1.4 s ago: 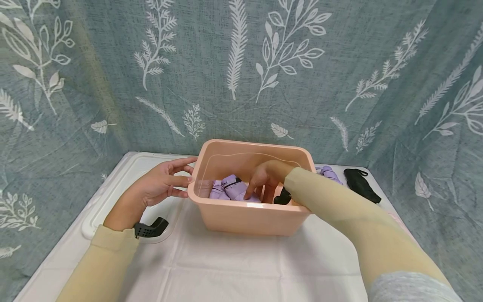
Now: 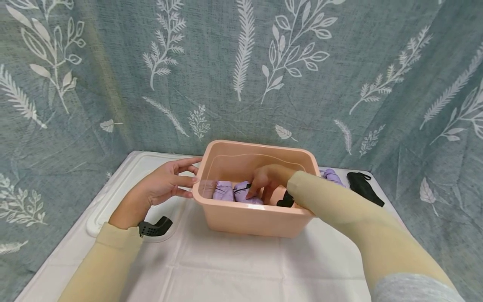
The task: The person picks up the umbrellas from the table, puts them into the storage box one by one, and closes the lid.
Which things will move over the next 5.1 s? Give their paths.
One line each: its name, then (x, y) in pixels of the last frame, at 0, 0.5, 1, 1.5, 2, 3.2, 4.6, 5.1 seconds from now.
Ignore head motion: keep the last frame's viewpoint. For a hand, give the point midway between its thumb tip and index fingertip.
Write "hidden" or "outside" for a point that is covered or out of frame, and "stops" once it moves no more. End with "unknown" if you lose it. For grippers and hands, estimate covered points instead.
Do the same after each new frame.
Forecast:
right hand: (239, 195) (231, 192) (232, 189) (241, 173) (261, 160) (325, 173) (372, 220) (387, 226)

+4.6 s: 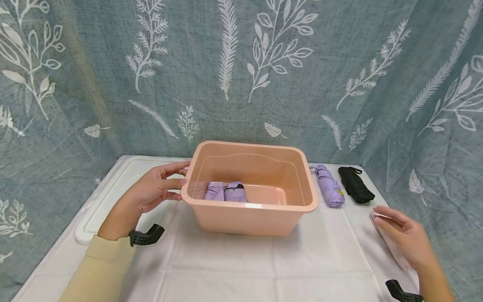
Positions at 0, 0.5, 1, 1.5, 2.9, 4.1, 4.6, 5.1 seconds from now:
pale pink folded umbrella: (392, 241) (392, 241) (392, 241) (392, 241) (389, 238) (369, 221) (359, 215) (354, 204)
right hand: (362, 213) (377, 218) (374, 224) unknown

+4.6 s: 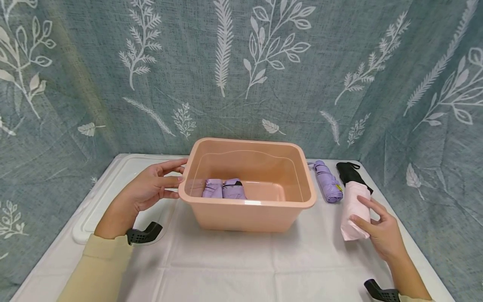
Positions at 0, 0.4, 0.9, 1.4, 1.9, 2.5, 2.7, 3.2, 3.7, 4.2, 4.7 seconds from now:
pale pink folded umbrella: (356, 211) (352, 201) (348, 189) (340, 175) (326, 169) (308, 161) (303, 159) (292, 154) (285, 153) (274, 151) (267, 152)
right hand: (341, 203) (337, 194) (333, 183) (324, 170) (311, 163) (292, 154) (287, 151) (276, 146) (268, 143) (258, 142) (251, 142)

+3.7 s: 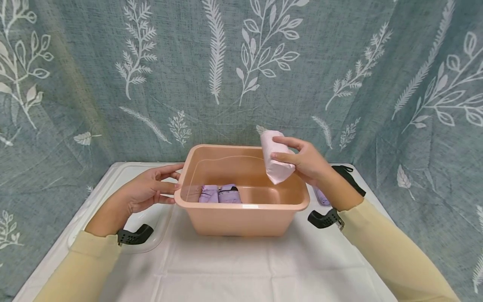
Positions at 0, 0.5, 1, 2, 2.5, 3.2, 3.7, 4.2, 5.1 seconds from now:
pale pink folded umbrella: (277, 156) (267, 155) (260, 156) (254, 167) (247, 169) (242, 178) (240, 185) (242, 188) (244, 190)
right hand: (262, 147) (252, 147) (245, 147) (236, 159) (229, 163) (227, 174) (227, 182) (229, 187) (235, 193)

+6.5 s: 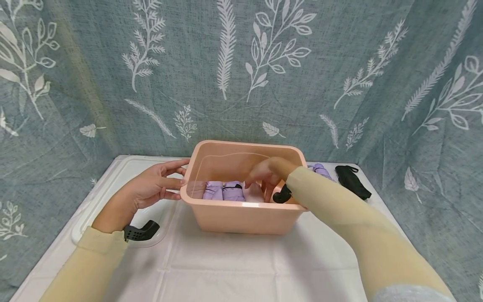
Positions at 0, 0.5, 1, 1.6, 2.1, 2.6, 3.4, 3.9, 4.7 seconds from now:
right hand: (236, 187) (239, 175) (245, 165) (260, 157) (286, 155) (321, 159) (349, 165) (348, 168) (341, 174)

